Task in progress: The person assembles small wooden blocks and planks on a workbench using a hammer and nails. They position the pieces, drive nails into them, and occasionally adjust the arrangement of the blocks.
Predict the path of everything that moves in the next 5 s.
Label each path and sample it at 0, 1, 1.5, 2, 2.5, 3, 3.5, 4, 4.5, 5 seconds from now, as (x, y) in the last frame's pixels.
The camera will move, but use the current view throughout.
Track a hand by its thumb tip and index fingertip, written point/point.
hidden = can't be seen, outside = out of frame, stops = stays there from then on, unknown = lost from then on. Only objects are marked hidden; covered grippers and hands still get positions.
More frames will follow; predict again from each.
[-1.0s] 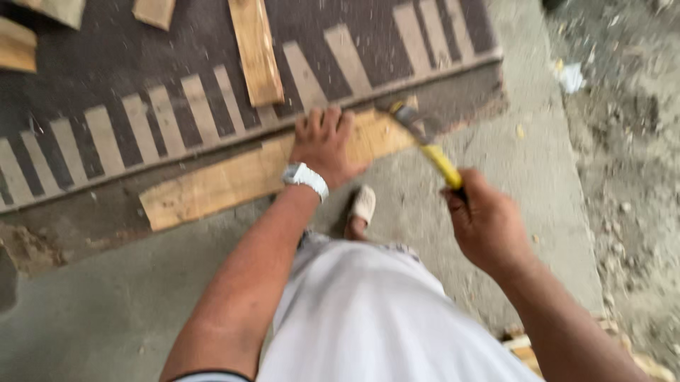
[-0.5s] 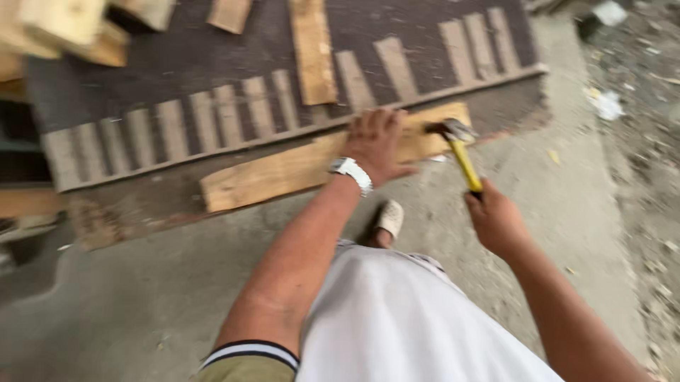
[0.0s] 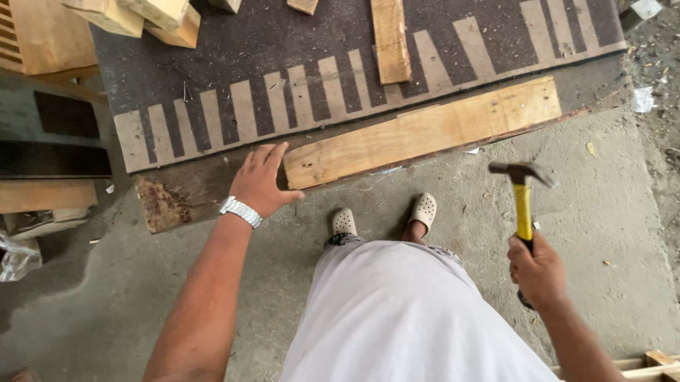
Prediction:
yellow-handled claw hammer: (523, 210) (423, 231) (418, 234) (438, 234) (441, 232) (431, 239) (421, 246) (414, 248) (377, 204) (389, 212)
long pale wooden plank: (423, 132) (405, 134) (405, 136) (406, 134) (407, 133) (402, 136) (403, 138) stops
small metal nail: hidden hidden hidden hidden hidden hidden hidden (267, 234) (271, 199) (297, 167)
left hand: (304, 198)/(284, 142) (307, 192)/(292, 149) (306, 193)/(292, 150) (309, 190)/(294, 147) (310, 189)/(295, 147) (305, 191)/(291, 150) (304, 194)/(287, 148) (263, 230)/(259, 218) (272, 206)/(276, 182) (304, 169)/(305, 163)
right hand: (511, 242)/(512, 248) (428, 265)/(436, 272) (423, 268)/(431, 274) (444, 266)/(453, 269) (448, 266)/(458, 267) (438, 272)/(449, 275) (426, 278)/(435, 283) (417, 278)/(424, 281) (382, 238)/(390, 239) (389, 245)/(396, 248)

